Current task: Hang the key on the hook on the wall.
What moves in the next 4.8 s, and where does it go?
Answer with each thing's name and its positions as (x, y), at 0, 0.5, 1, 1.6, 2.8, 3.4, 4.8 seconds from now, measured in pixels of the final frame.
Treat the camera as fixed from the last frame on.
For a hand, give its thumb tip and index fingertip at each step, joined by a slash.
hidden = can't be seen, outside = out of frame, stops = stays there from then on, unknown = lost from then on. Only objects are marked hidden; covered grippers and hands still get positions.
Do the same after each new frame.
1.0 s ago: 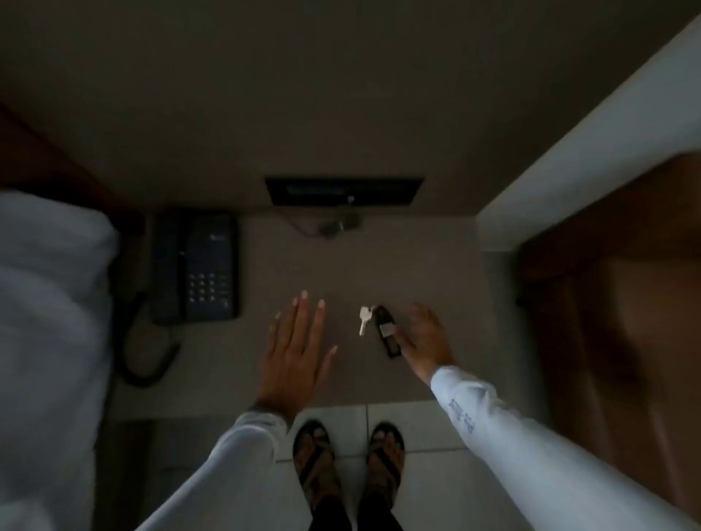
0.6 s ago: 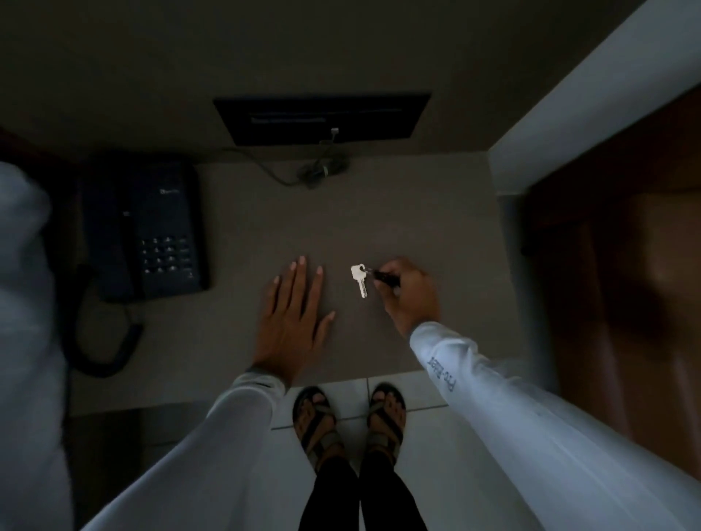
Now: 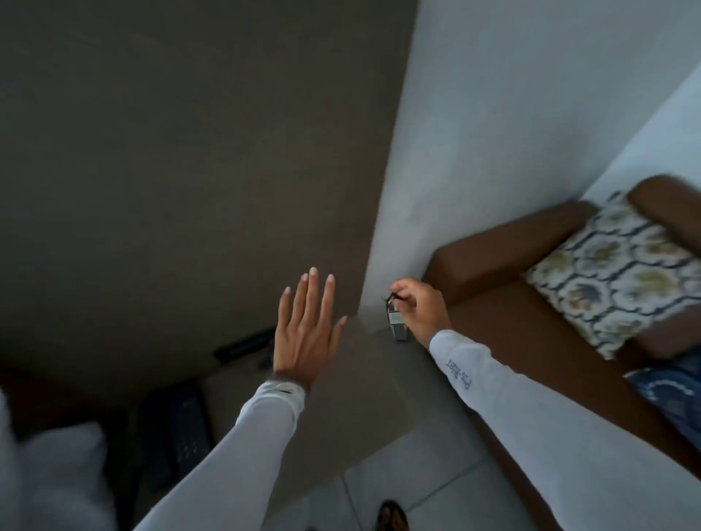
silver key with black fob: (396, 317) outside hidden hidden hidden hidden hidden
left hand: (340, 311)/(324, 276) outside unknown
right hand: (396, 307)/(391, 297) outside unknown

